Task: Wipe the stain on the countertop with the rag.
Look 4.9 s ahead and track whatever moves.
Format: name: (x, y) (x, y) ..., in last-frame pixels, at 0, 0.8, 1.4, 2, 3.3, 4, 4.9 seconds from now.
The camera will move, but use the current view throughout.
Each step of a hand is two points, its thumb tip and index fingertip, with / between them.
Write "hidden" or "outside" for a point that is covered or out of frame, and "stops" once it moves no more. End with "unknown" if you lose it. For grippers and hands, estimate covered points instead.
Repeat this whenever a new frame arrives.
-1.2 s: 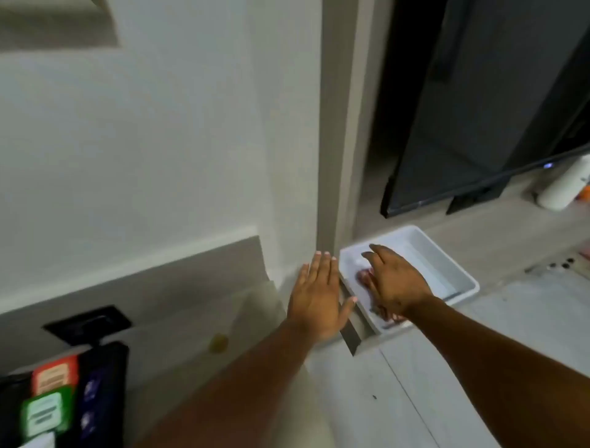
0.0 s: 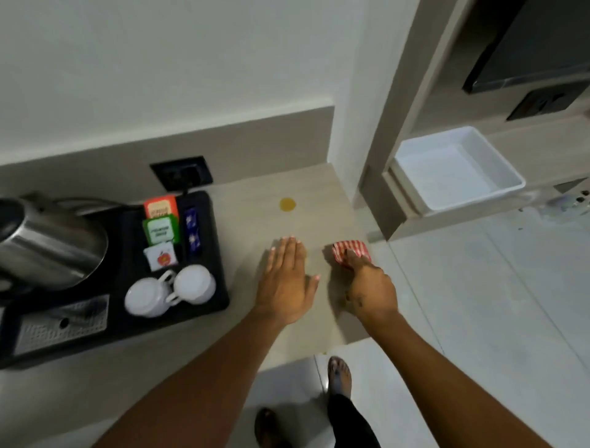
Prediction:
red and white striped rag: (351, 252) (347, 281) (330, 216) (296, 196) (291, 232) (295, 252) (309, 274)
left hand: (317, 274)/(296, 241) (283, 324)/(259, 285) (284, 324)/(260, 286) (283, 326)/(259, 286) (282, 326)/(256, 287) (281, 326)/(251, 291) (267, 329)/(250, 298)
right hand: (350, 279)/(347, 252) (336, 295)/(333, 268) (324, 215)/(323, 200) (299, 205)/(280, 196) (300, 244)/(276, 236) (290, 263)/(277, 248) (291, 287)/(291, 264)

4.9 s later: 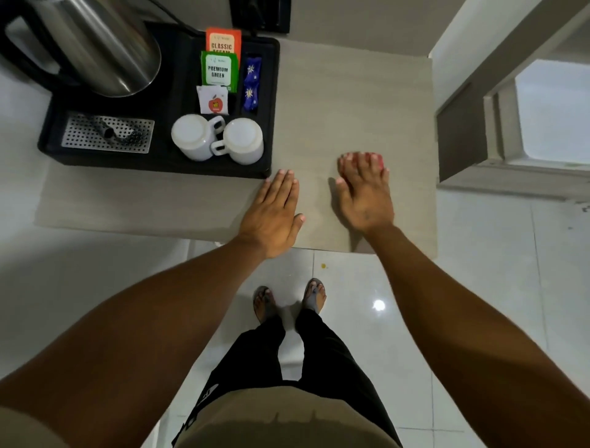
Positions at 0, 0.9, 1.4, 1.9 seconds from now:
red and white striped rag: (363, 174) (413, 171) (400, 90) (398, 156)
left hand: (302, 212)/(293, 178) (313, 199)/(306, 166) (328, 177)/(317, 144) (335, 173)/(321, 141)
right hand: (340, 180)/(346, 157) (396, 171)/(405, 152) (384, 89)/(388, 72) (384, 163)/(378, 142)

